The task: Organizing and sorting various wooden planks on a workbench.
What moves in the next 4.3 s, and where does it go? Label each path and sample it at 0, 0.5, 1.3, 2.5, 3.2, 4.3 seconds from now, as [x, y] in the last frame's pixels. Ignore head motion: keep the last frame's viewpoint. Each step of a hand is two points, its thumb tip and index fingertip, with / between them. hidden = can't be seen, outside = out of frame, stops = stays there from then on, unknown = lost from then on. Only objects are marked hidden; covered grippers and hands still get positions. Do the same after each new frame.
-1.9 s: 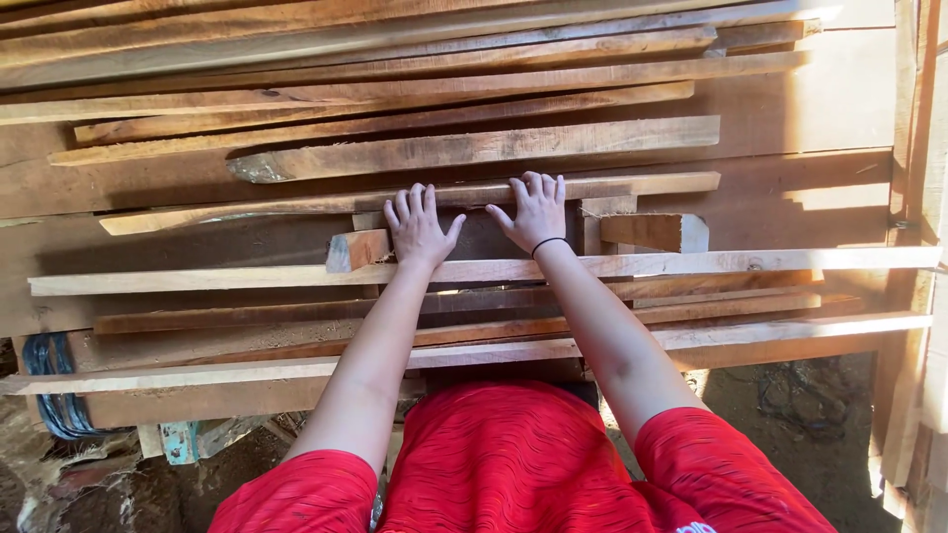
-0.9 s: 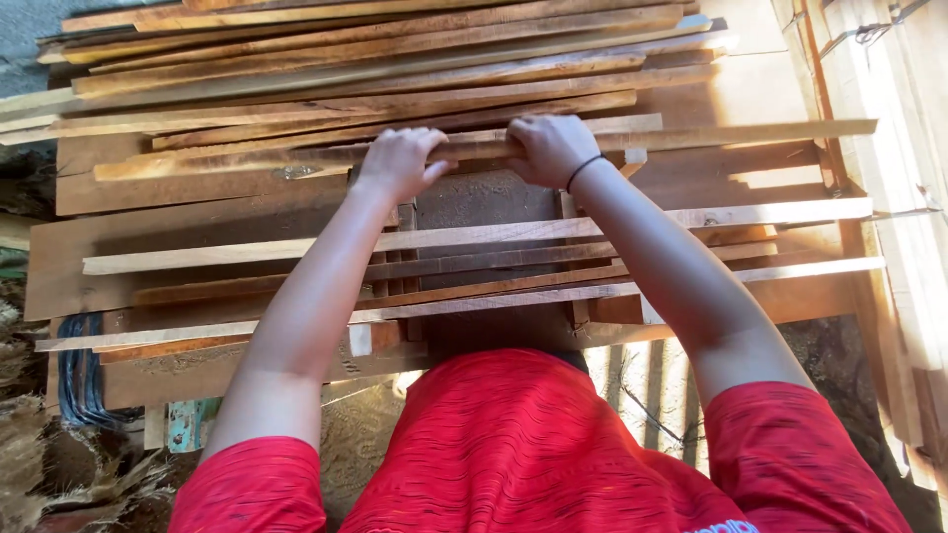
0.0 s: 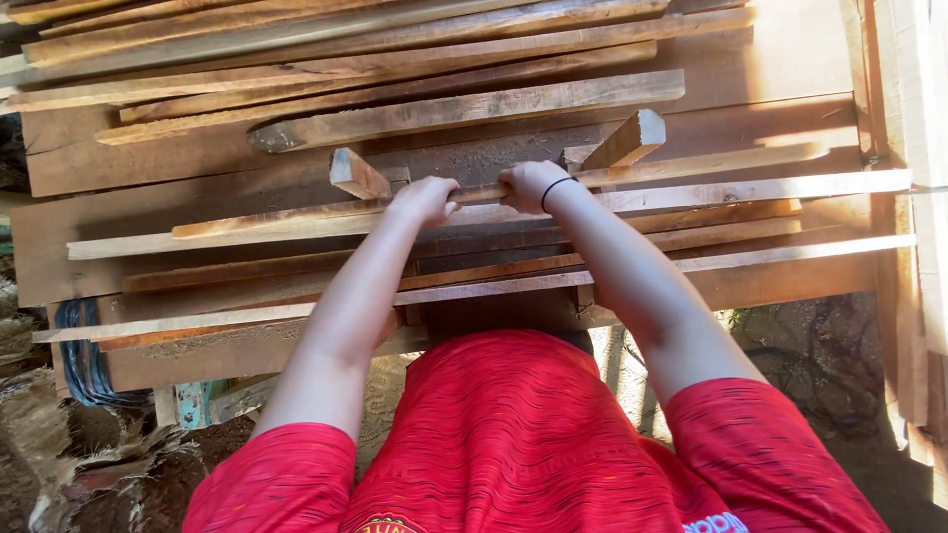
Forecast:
medium light-brown wooden slat: [486, 194] [464, 211] [466, 238] [469, 260] [466, 258] [467, 266]
dark brown wooden slat: [462, 246] [462, 246] [462, 246] [462, 246] [462, 246] [447, 234]
left hand: [455, 210]/[455, 201] [465, 202]/[456, 204] [451, 237]/[444, 234] [449, 255]/[441, 253] [444, 260]/[435, 252] [445, 267]/[428, 244]
right hand: [502, 207]/[507, 191] [488, 195]/[504, 200] [485, 240]/[500, 229] [486, 257]/[502, 244] [486, 249]/[505, 243] [489, 262]/[501, 236]

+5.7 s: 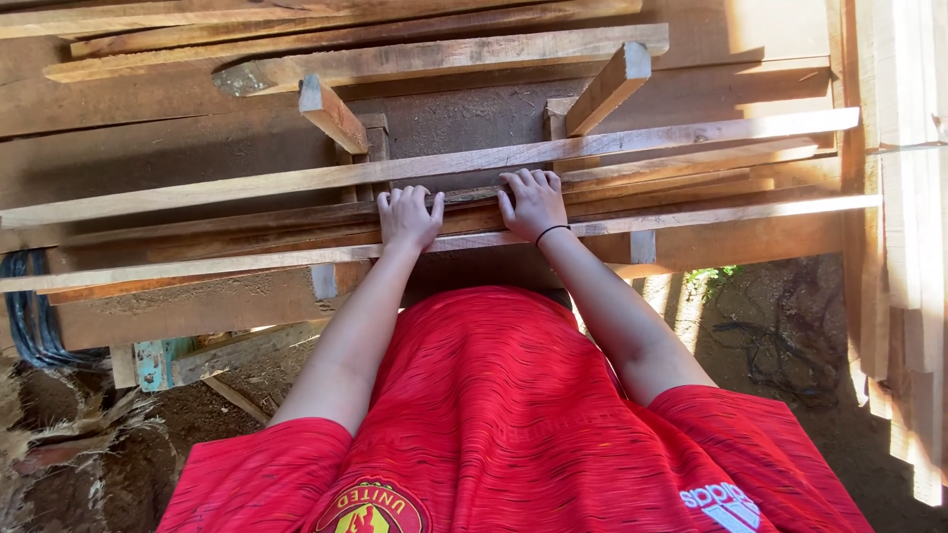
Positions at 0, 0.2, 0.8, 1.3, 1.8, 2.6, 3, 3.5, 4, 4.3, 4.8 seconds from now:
dark brown wooden slat: [447, 201] [439, 215] [445, 216] [448, 223] [443, 228] [435, 226] [438, 228] [441, 219] [445, 214] stops
left hand: [439, 198]/[425, 199] [432, 199]/[424, 209] [438, 213]/[438, 214] [444, 220]/[438, 222] [452, 257]/[439, 219] [425, 253]/[426, 231] [437, 211]/[428, 204] [456, 201]/[449, 202] [460, 194]/[454, 210] [453, 199]/[442, 216] [439, 177]/[436, 191]
right hand: [500, 195]/[504, 179] [495, 202]/[506, 189] [496, 221]/[506, 206] [488, 220]/[503, 211] [487, 247]/[493, 212] [498, 251]/[496, 220] [493, 255]/[494, 222] [491, 248]/[485, 216] [488, 244]/[486, 210] [492, 245]/[484, 211] [489, 176]/[495, 170]

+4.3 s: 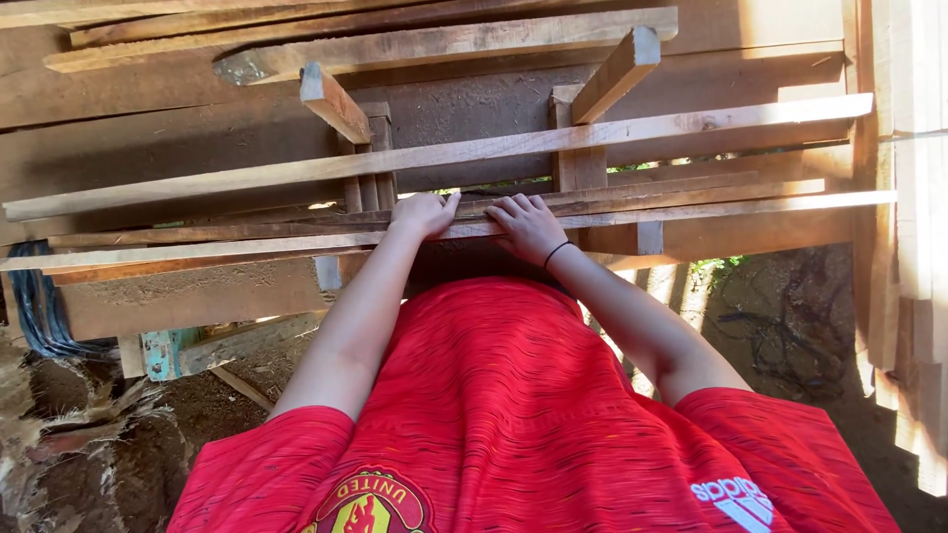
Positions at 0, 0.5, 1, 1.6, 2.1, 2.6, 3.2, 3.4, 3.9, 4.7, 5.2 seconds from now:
long pale wooden slat: [447, 152] [447, 152] [455, 147] [466, 196] [464, 194] [470, 173] stops
long orange-tan wooden slat: hidden hidden outside outside outside outside outside outside outside [470, 94] [473, 130]
left hand: [457, 196]/[446, 213] [443, 174]/[441, 188] [460, 181]/[425, 147] [444, 176]/[434, 188] [438, 182]/[429, 199] [447, 159]/[437, 155] [421, 15]/outside [407, 10]/outside outside [459, 122]/[448, 97] [449, 150]/[443, 134]
right hand: [497, 242]/[489, 208] [494, 173]/[500, 166] [486, 181]/[511, 133] [494, 180]/[513, 185] [491, 182]/[502, 189] [511, 117]/[513, 121] outside [483, 2]/outside outside [514, 111]/[522, 82] [498, 141]/[506, 121]

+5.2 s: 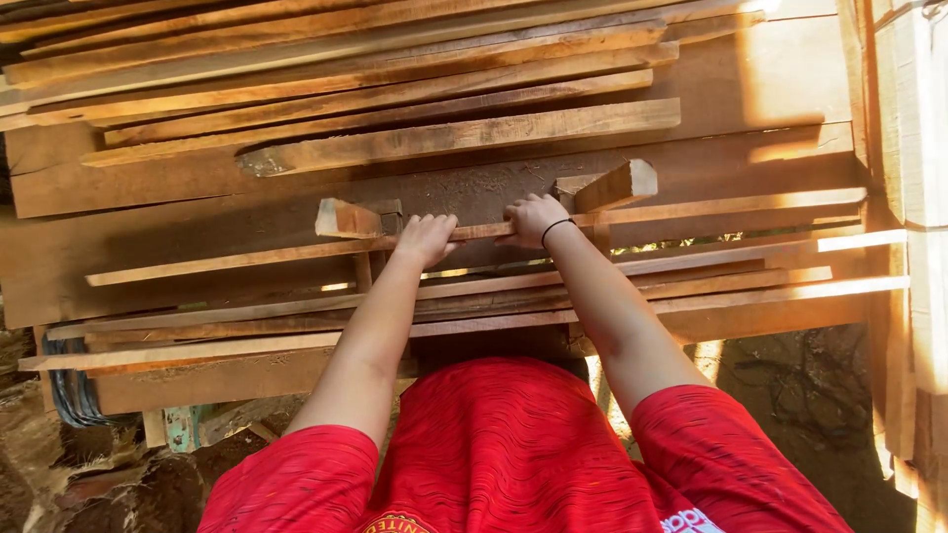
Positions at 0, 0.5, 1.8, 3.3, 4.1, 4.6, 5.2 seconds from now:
long orange-tan wooden slat: [477, 231] [477, 224] [461, 274] [457, 293] [458, 294] [462, 300] [469, 298]
left hand: [453, 247]/[447, 230] [476, 235]/[461, 221] [438, 267]/[434, 257] [446, 287]/[432, 276] [450, 289]/[435, 277] [433, 281]/[429, 285] [439, 290]/[434, 287]
right hand: [501, 243]/[510, 220] [498, 230]/[520, 221] [492, 272]/[508, 255] [487, 312]/[498, 283] [489, 303]/[501, 283] [492, 308]/[501, 288] [497, 307]/[506, 288]

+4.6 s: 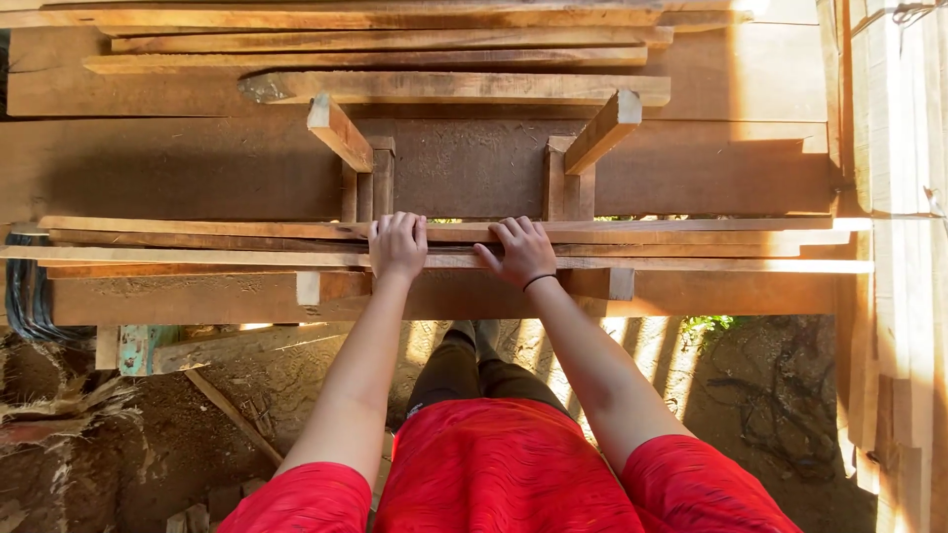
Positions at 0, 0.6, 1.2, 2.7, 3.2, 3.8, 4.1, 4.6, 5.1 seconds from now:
orange-brown wooden slat: [353, 18] [353, 18] [353, 18] [353, 18] [353, 18] [353, 18] [386, 24] outside [505, 76]
left hand: [423, 221]/[419, 228] [428, 231]/[423, 229] [427, 230]/[422, 228] [427, 226]/[424, 232] [427, 227]/[426, 231] [416, 16]/outside [388, 27]/[389, 23] [454, 0]/outside [466, 102]/[467, 86]
right hand: [480, 247]/[491, 228] [485, 245]/[496, 227] [484, 242]/[496, 227] [492, 245]/[498, 233] [493, 228]/[498, 221] [471, 21]/outside [491, 20]/[499, 6] [499, 9]/outside [550, 104]/[563, 90]

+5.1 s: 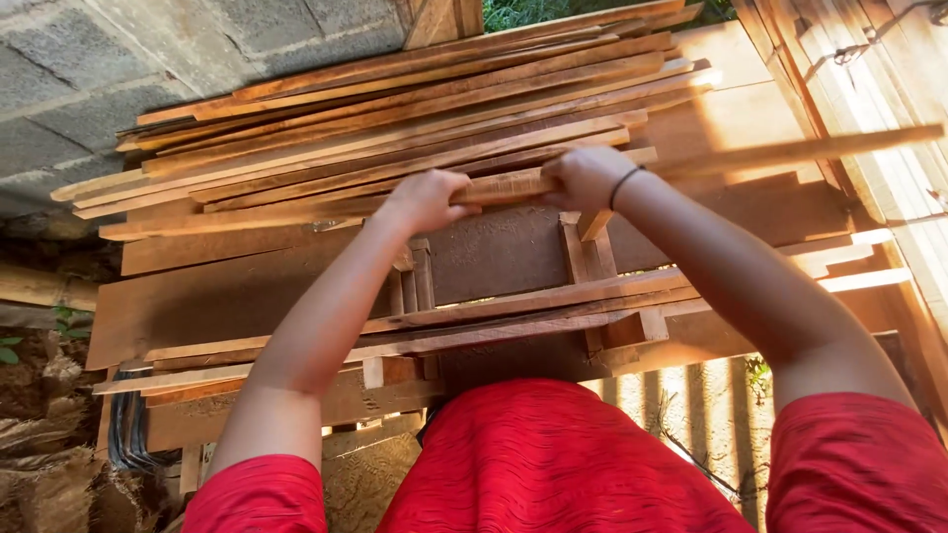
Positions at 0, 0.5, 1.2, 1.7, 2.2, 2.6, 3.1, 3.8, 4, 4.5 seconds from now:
orange-brown wooden slat: [501, 187] [466, 253] [458, 278] [486, 289] [486, 286] [486, 286] [484, 295] [476, 305] [475, 303] [475, 313]
left hand: [470, 213]/[469, 200] [475, 267]/[468, 261] [466, 284]/[468, 279] [467, 297]/[469, 281] [477, 288]/[467, 282] [478, 290]/[466, 285] [457, 293]/[439, 297] [460, 318]/[439, 305] [459, 314]/[439, 306] [470, 361]/[439, 309]
right hand: [544, 205]/[553, 191] [534, 270]/[548, 259] [523, 277]/[522, 269] [497, 287]/[507, 280] [498, 290]/[512, 274] [504, 283]/[515, 279] [497, 285]/[517, 286] [494, 329]/[511, 295] [493, 325]/[510, 297] [496, 330]/[512, 303]

